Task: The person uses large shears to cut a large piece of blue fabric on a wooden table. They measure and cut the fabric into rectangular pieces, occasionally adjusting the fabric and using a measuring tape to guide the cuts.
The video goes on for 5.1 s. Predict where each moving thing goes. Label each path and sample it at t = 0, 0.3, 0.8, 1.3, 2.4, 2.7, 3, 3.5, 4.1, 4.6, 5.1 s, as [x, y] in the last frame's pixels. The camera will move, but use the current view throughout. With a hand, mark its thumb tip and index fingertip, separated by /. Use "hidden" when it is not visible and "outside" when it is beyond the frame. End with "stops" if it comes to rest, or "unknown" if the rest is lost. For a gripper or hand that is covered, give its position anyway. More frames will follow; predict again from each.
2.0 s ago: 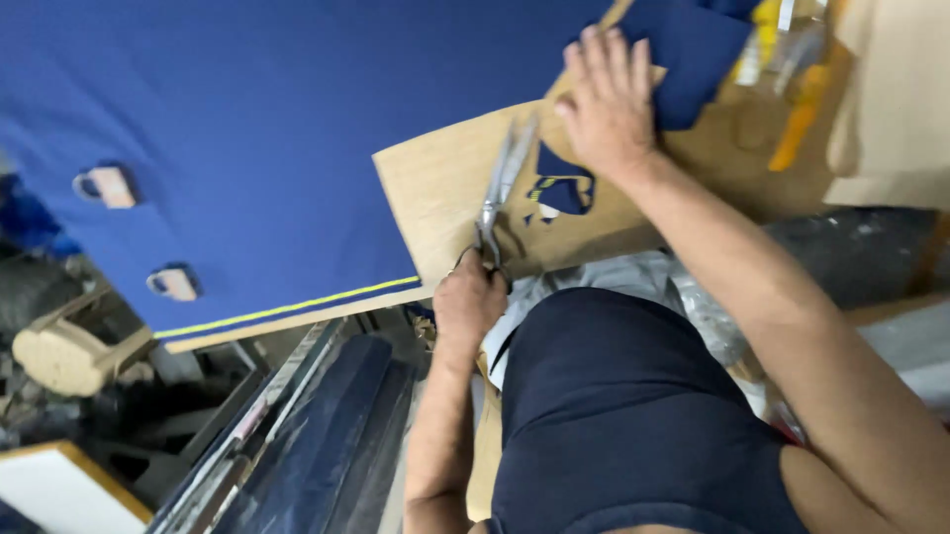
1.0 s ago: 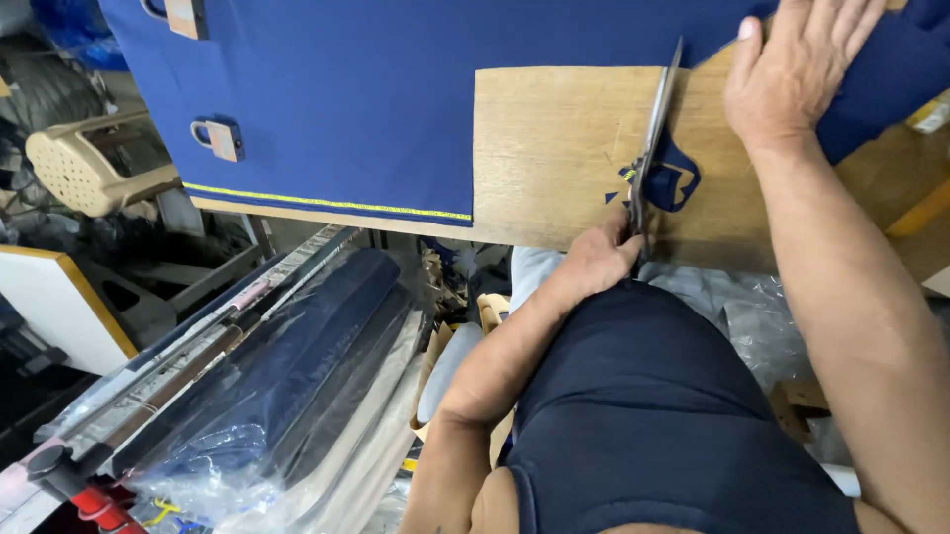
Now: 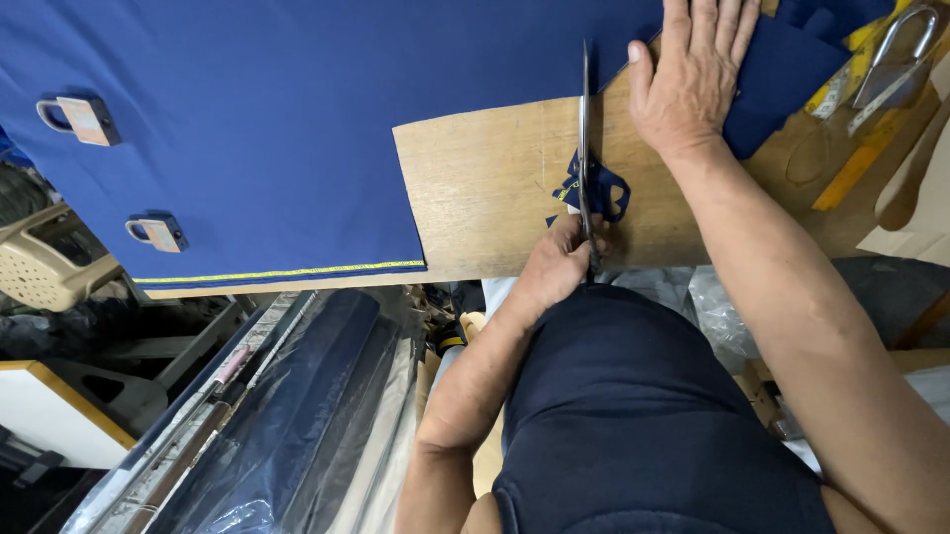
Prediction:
large metal shears: [583, 163] [584, 166] [584, 138] [585, 107] [490, 162] [490, 166] [487, 168] [492, 144] [439, 130] [504, 200] [504, 176]
tapered blue fabric offcut: hidden hidden outside outside [682, 3] [691, 5] stops
left hand: [593, 246]/[605, 228] [591, 249]/[605, 241] [596, 220]/[611, 199] [598, 188]/[609, 172] [503, 238]/[508, 237] [508, 238]/[504, 240] [504, 239]/[503, 244] [509, 218]/[512, 210] [478, 205]/[487, 202] [519, 272]/[533, 263] [517, 251]/[531, 244]

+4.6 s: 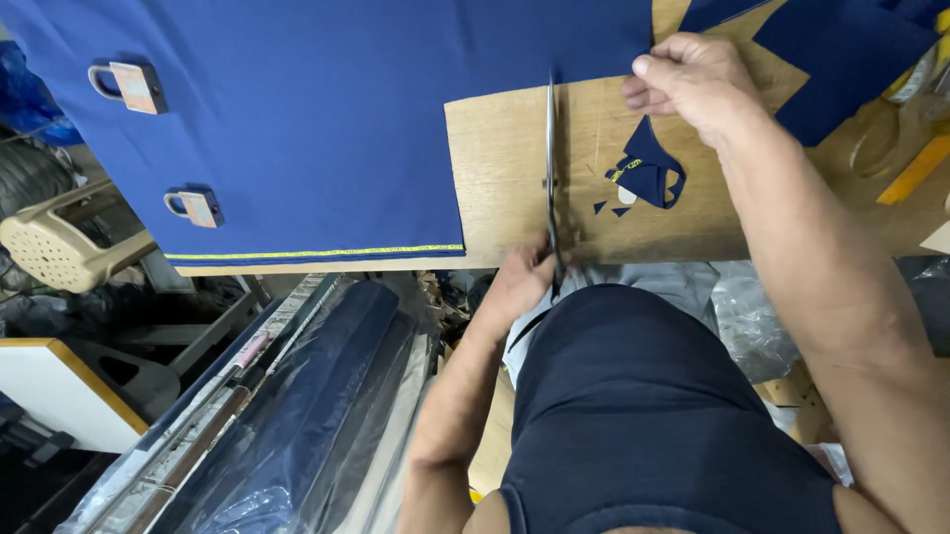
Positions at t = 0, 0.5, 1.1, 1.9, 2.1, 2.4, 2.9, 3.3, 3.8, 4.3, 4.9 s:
large metal shears: [551, 181] [552, 151] [554, 140] [555, 141] [554, 138] [555, 133] [555, 117] [554, 81] [553, 21] [559, 1] [560, 53]
left hand: [563, 254]/[577, 247] [561, 234]/[575, 227] [563, 230]/[577, 219] [571, 224]/[574, 216] [570, 226]/[574, 214] [576, 221]/[578, 207] [580, 210]/[579, 217] [578, 183]/[583, 185] [573, 139]/[577, 142] [565, 113]/[567, 104] [543, 151]/[549, 137]
right hand: [636, 67]/[633, 69] [633, 94]/[644, 68] [607, 116]/[625, 70] [604, 117]/[625, 66] [606, 117]/[627, 65] [603, 120]/[626, 66] [602, 117]/[625, 63] [603, 116]/[624, 63] [603, 114]/[623, 62] [608, 99]/[625, 50] [615, 101]/[640, 45]

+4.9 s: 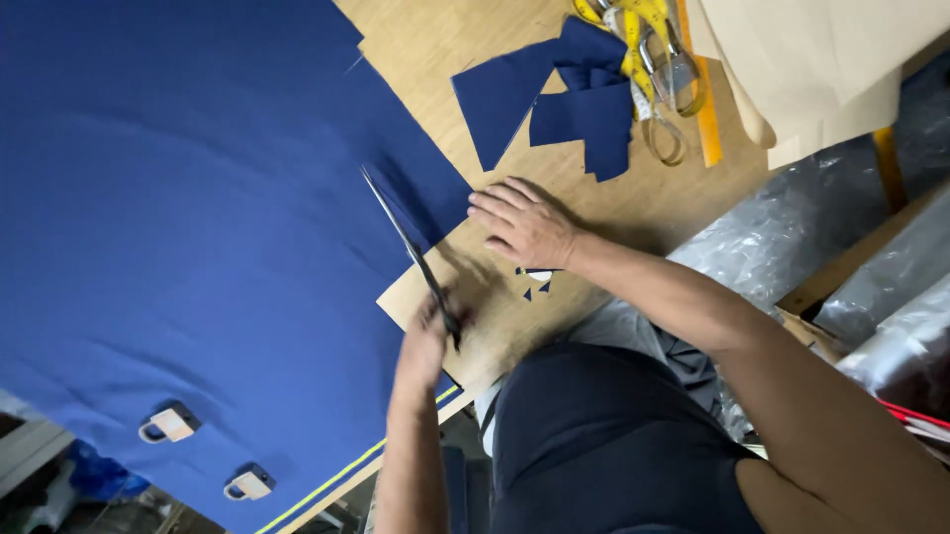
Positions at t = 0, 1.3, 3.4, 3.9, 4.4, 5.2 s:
large metal shears: [414, 255] [315, 336] [313, 331] [375, 309] [411, 274] [272, 208]
yellow and white measuring tape: [646, 67] [573, 94] hidden hidden [497, 262] [479, 263]
left hand: [457, 303]/[458, 287] [465, 241]/[455, 217] [367, 358]/[350, 361] [434, 346]/[436, 354] [462, 328]/[470, 315] [252, 274]/[239, 275]
right hand: [480, 242]/[465, 207] [561, 153]/[558, 154] unknown

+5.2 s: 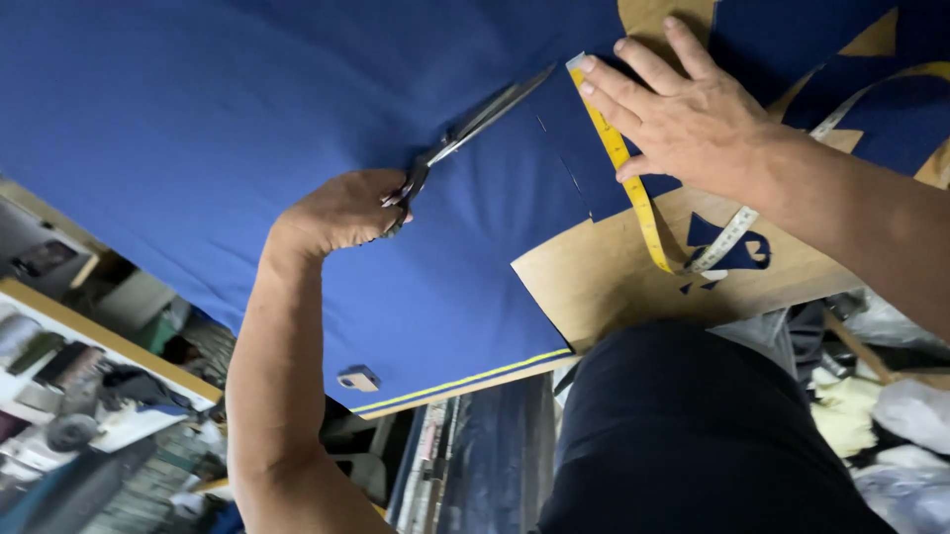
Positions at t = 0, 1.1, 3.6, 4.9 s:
large metal shears: [445, 145] [493, 95] [646, 279] [637, 246]
yellow and white measuring tape: [647, 223] [652, 205] hidden [717, 241]
left hand: [408, 215]/[393, 214] [422, 169]/[449, 165] [674, 332]/[680, 318] [666, 311]/[681, 301]
right hand: [619, 174]/[582, 82] [626, 166]/[589, 63] unknown

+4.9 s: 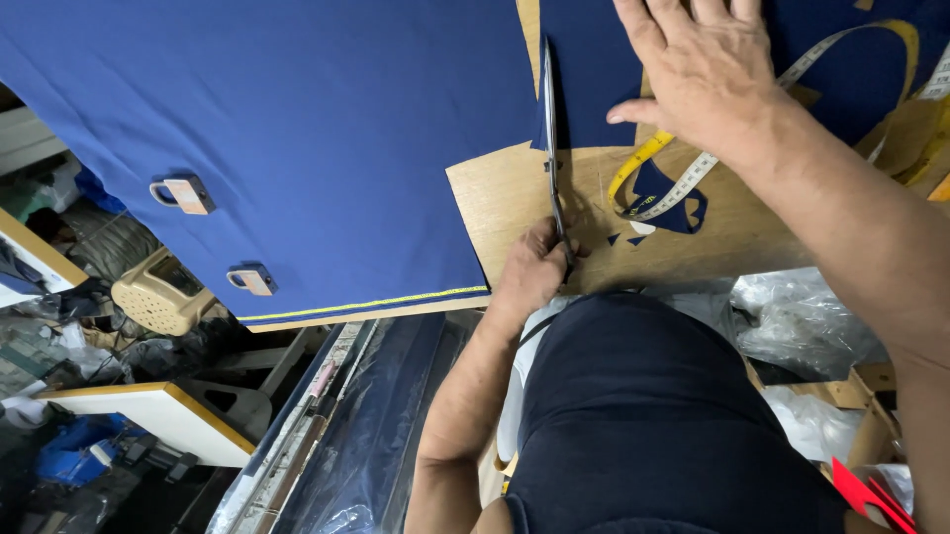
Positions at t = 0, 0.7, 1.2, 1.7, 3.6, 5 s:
large metal shears: [552, 160] [551, 125] [546, 109] [369, 139] [364, 147] [364, 147]
rectangular blue fabric piece: [591, 74] [591, 74] [591, 74] [591, 74] [591, 74] [608, 141]
yellow and white measuring tape: [631, 171] [631, 171] [631, 171] [674, 130] [762, 129] [762, 129]
white tailor's chalk: [641, 227] [641, 227] [641, 227] [641, 227] [599, 98] [731, 148]
left hand: [566, 246]/[583, 240] [569, 212]/[585, 196] [564, 199]/[582, 187] [397, 208]/[381, 198] [570, 145]/[565, 78] [578, 177]/[583, 176]
right hand: [608, 121]/outside [606, 134]/outside [608, 136]/[612, 2] [639, 193]/[675, 135] [599, 103]/[616, 103] [742, 155]/[747, 146]

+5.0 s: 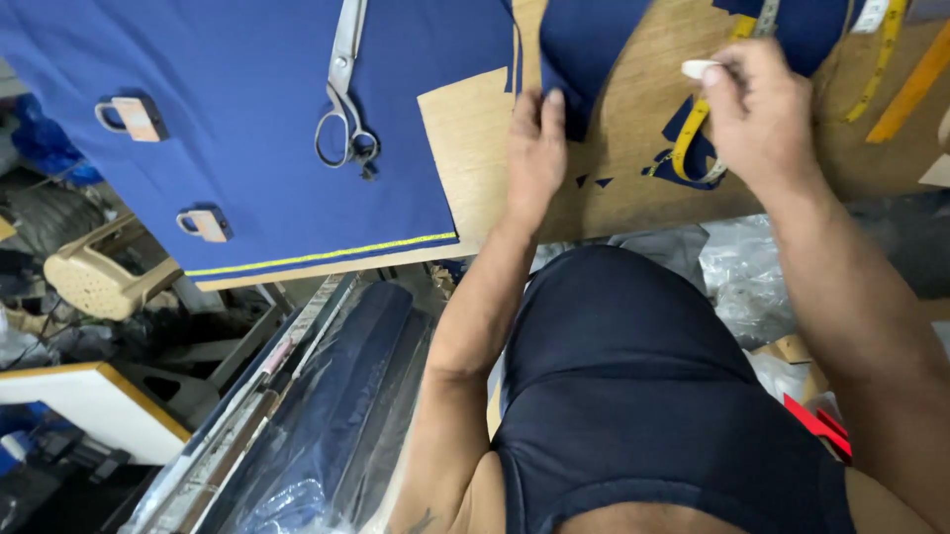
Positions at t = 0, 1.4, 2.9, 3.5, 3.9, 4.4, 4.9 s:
large metal shears: [341, 65] [341, 65] [341, 65] [328, 63] [343, 44] [399, 117] [536, 72]
rectangular blue fabric piece: [585, 52] [557, 45] hidden hidden hidden hidden hidden
yellow and white measuring tape: [689, 136] [689, 136] [689, 136] [689, 136] [689, 136] [689, 136] [726, 43]
white tailor's chalk: [699, 70] [639, 56] stops
thin blue fabric strip: [515, 59] [515, 59] [515, 59] [546, 70] [586, 165] hidden hidden
left hand: [554, 95]/[558, 102] [537, 89]/[528, 35] [494, 137]/[471, 102] [351, 155]/[330, 129] [359, 130]/[337, 129] [417, 190]/[412, 185] [530, 161]/[515, 154]
right hand: [710, 69]/[714, 61] [646, 52]/[666, 45] unknown

